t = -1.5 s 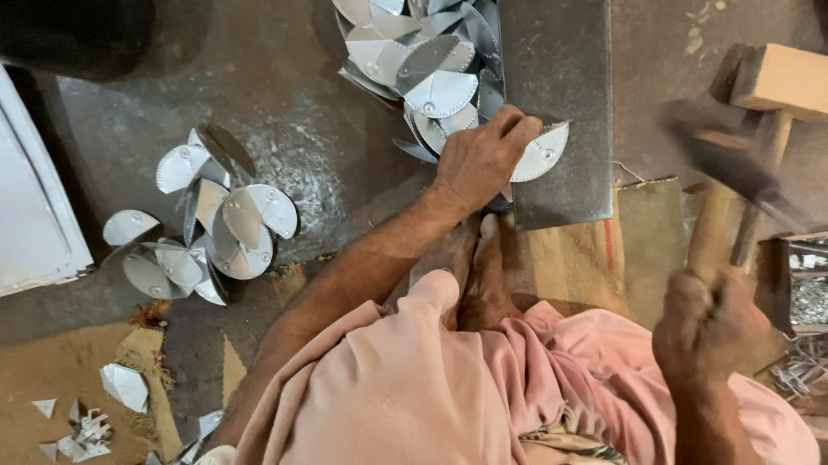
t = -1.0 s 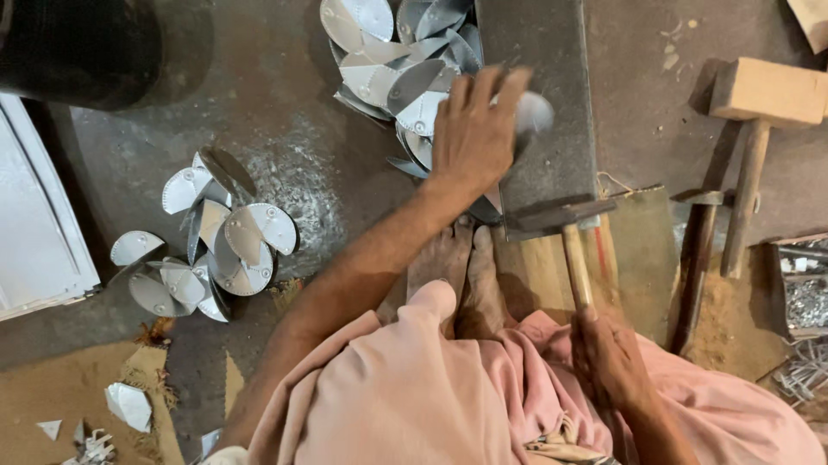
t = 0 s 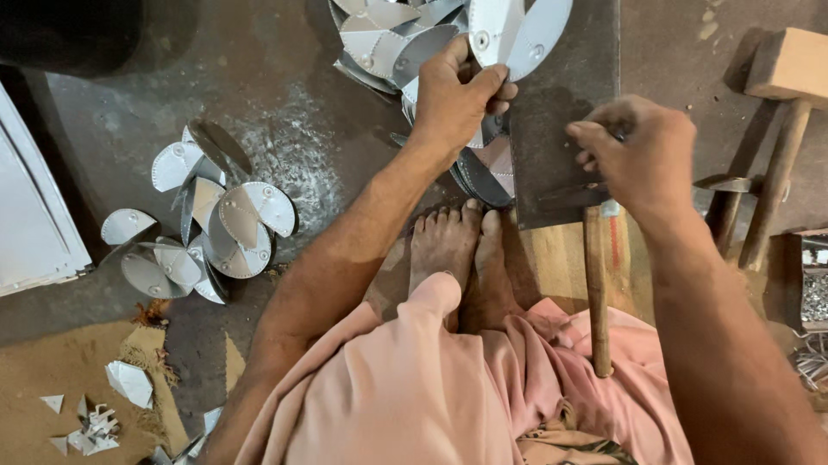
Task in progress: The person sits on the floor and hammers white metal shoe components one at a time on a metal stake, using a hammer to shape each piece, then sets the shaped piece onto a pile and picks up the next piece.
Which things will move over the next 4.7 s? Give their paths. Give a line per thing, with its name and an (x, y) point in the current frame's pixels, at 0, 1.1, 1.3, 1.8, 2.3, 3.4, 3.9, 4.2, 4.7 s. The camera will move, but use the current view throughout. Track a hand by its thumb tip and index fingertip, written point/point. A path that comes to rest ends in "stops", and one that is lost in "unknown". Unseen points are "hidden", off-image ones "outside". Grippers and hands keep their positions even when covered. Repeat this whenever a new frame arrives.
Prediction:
steel hammer with light wooden handle: (594, 252) (594, 252) (604, 236) (650, 172) (644, 158) (632, 185) (586, 267) stops
riveted silver half-disc metal piece: (520, 28) (576, 85) (574, 86) (581, 91) (573, 91) (580, 90) (502, 92) (543, 111) (541, 125)
left hand: (506, 62)/(507, 57) (536, 95)/(528, 84) (535, 95)/(527, 86) (536, 100)/(529, 98) (533, 105)/(533, 94) (529, 104)/(529, 100) (489, 80)/(501, 18) (536, 93)/(550, 59) (520, 112)/(529, 91)
right hand: (579, 125)/(591, 125) (598, 271)/(618, 273) (599, 293)/(618, 297) (650, 250)/(654, 252) (633, 230)/(647, 229) (623, 234)/(634, 228) (614, 248)/(622, 248) (567, 149)/(579, 137) (762, 254)/(759, 248)

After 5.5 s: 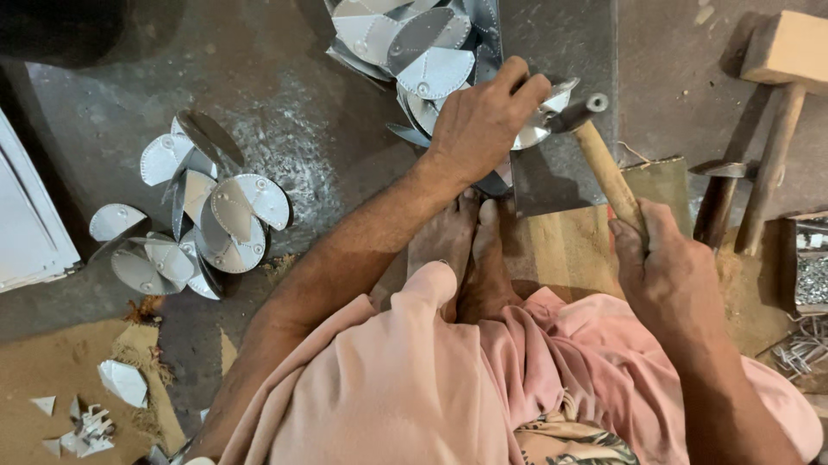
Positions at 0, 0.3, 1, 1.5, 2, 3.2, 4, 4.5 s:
steel hammer with light wooden handle: (599, 158) (596, 161) (589, 235) (589, 235) (589, 235) (626, 171) (666, 187) (613, 207)
riveted silver half-disc metal piece: (541, 114) (541, 112) (535, 116) (520, 94) (513, 86) (543, 120) (541, 120) (516, 124)
left hand: (525, 100)/(535, 89) (524, 100)/(532, 90) (518, 102)/(520, 90) (507, 83)/(501, 68) (502, 78)/(492, 61) (528, 103)/(536, 93) (526, 103)/(533, 96) (492, 101)/(497, 96)
right hand: (624, 229)/(640, 209) (619, 226)/(636, 206) (643, 268)/(632, 257) (646, 159)/(642, 162) (558, 128)/(558, 115) (630, 243)/(645, 250) (662, 253)/(653, 267) (609, 260)/(606, 276)

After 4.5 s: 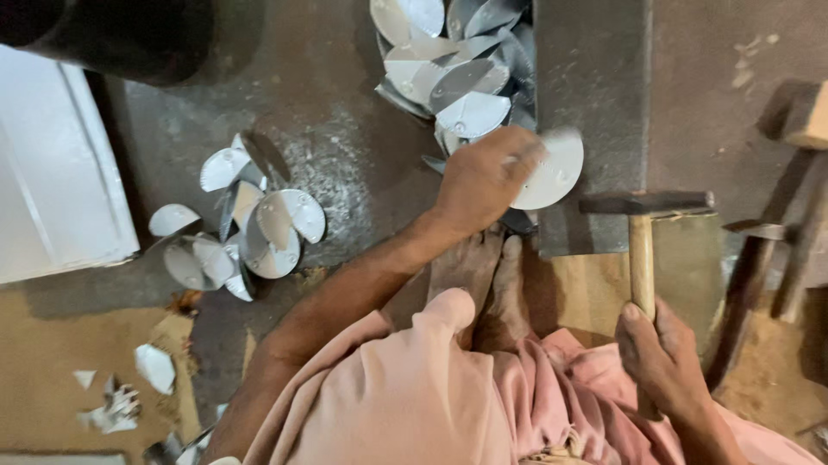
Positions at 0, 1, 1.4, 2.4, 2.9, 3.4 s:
steel hammer with light wooden handle: (642, 256) (610, 284) stops
riveted silver half-disc metal piece: (549, 168) (506, 243) (505, 203) (539, 171) (476, 147) (508, 168)
left hand: (528, 146)/(533, 141) (503, 220)/(488, 192) (498, 196)/(496, 183) (538, 158)/(532, 148) (479, 128)/(480, 119) (507, 145)/(505, 141)
right hand: (636, 309)/(632, 325) (608, 279)/(601, 276) (640, 260)/(637, 257) (605, 307)/(630, 305) (656, 246)/(640, 233) (572, 179)/(577, 167)

